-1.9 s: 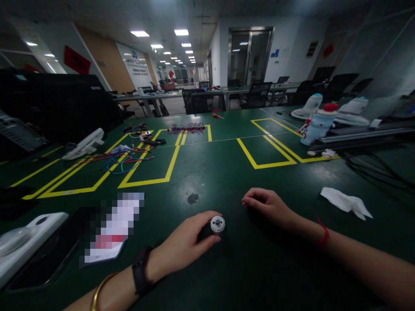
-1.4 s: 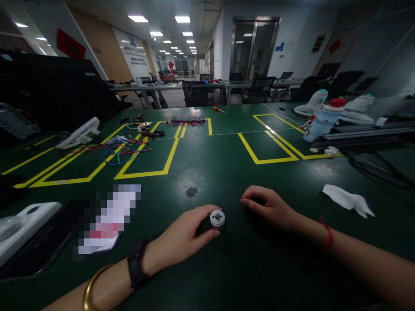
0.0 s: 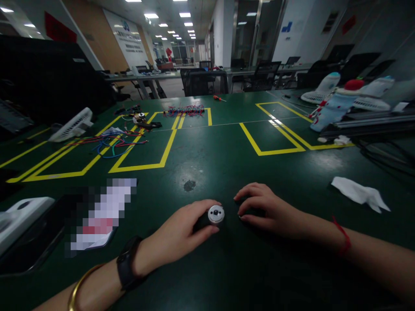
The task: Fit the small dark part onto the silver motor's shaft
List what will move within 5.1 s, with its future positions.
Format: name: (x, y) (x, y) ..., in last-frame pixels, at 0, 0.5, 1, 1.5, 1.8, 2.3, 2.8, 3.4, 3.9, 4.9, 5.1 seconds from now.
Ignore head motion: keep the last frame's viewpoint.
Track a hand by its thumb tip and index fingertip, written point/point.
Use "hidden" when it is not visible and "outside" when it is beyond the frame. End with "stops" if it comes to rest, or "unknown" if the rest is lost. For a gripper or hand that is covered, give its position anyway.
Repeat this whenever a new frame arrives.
small dark metal ring: (239, 216) (241, 217) (241, 217) (241, 217) (241, 217) (233, 209) (216, 211) stops
right hand: (246, 222)/(241, 218) (246, 219)/(239, 211) (251, 201)/(247, 198) (253, 202)/(247, 202) (257, 201)/(249, 200) (237, 212)/(232, 210) (218, 213)/(216, 210) (240, 209)/(233, 203) (257, 190)/(255, 194) (231, 210)/(222, 208) (221, 213)/(217, 211)

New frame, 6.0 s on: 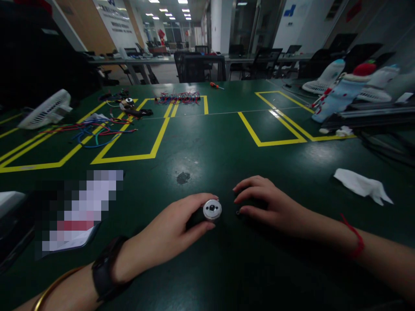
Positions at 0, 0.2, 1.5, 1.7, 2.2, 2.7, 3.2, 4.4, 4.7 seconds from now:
small dark metal ring: (237, 213) (237, 213) (229, 206) (213, 202) (212, 208) (212, 208) (212, 208) (237, 212) (236, 214)
right hand: (244, 213)/(237, 205) (250, 195)/(244, 193) (235, 213)/(228, 207) (220, 207)/(214, 202) (232, 211)/(226, 207) (253, 189)/(252, 194) (253, 192)/(253, 196) (242, 213)/(238, 212) (242, 216)/(237, 215)

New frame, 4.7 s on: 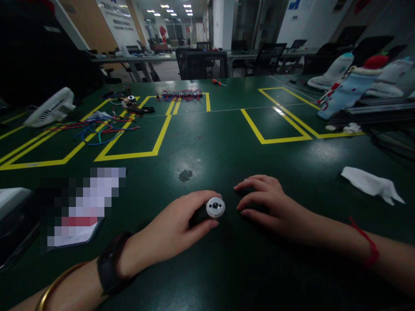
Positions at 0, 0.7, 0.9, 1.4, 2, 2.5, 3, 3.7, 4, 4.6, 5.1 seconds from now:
small dark metal ring: (239, 212) (241, 212) (241, 212) (241, 212) (215, 203) (216, 206) (216, 206) (216, 206) (216, 206) (216, 204) (239, 212)
right hand: (245, 214)/(240, 213) (251, 190)/(245, 180) (252, 192)/(245, 182) (249, 222)/(243, 207) (218, 210)/(215, 206) (245, 198)/(253, 204) (256, 191)/(258, 202) (256, 192)/(258, 202) (256, 192)/(257, 202) (221, 211)/(214, 205) (246, 215)/(241, 212)

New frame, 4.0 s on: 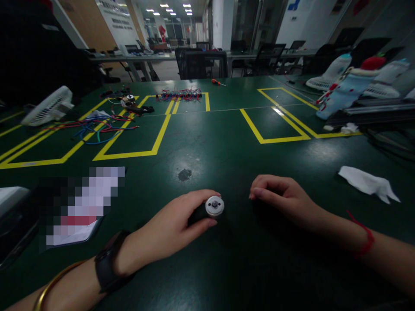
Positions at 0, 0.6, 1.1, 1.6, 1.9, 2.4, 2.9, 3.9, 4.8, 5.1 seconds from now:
small dark metal ring: (215, 205) (215, 203) (238, 212) (239, 212) (239, 212) (239, 212) (239, 212) (238, 213) (215, 204) (215, 204)
right hand: (254, 191)/(255, 201) (220, 210)/(213, 204) (244, 214)/(240, 211) (251, 200)/(245, 194) (251, 198)/(246, 194) (251, 195)/(245, 194) (251, 195)/(246, 196) (243, 219)/(239, 213) (225, 208)/(224, 206) (249, 201)/(250, 204)

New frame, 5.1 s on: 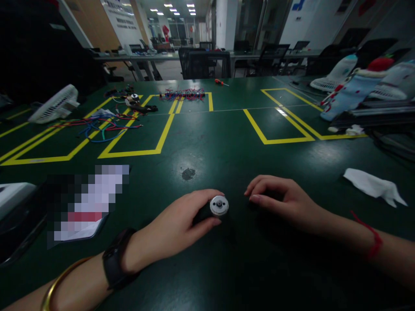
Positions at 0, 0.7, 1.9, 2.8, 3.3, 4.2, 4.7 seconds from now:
small dark metal ring: (219, 204) (219, 204) (219, 204) (237, 208) (241, 211) stops
right hand: (253, 202)/(254, 205) (258, 201)/(259, 206) (249, 213)/(241, 206) (244, 209)/(239, 208) (249, 206)/(242, 200) (256, 188)/(253, 192) (256, 188)/(253, 192)

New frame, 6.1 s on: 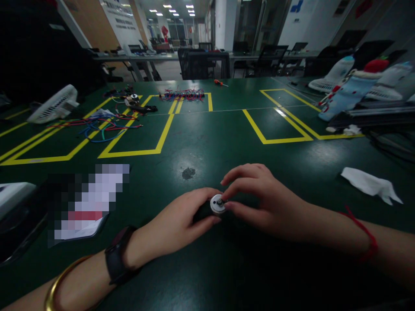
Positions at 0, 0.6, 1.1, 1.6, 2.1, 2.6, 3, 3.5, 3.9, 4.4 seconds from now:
small dark metal ring: (220, 202) (219, 203) (219, 203) (219, 203) (219, 203) (229, 189) (239, 211) stops
right hand: (229, 207)/(225, 203) (251, 195)/(251, 198) (253, 193)/(252, 196) (252, 194)/(251, 196) (242, 207)/(233, 201) (235, 194)/(230, 191) (247, 215)/(239, 212) (255, 192)/(249, 190) (257, 185)/(255, 187) (258, 185)/(255, 187)

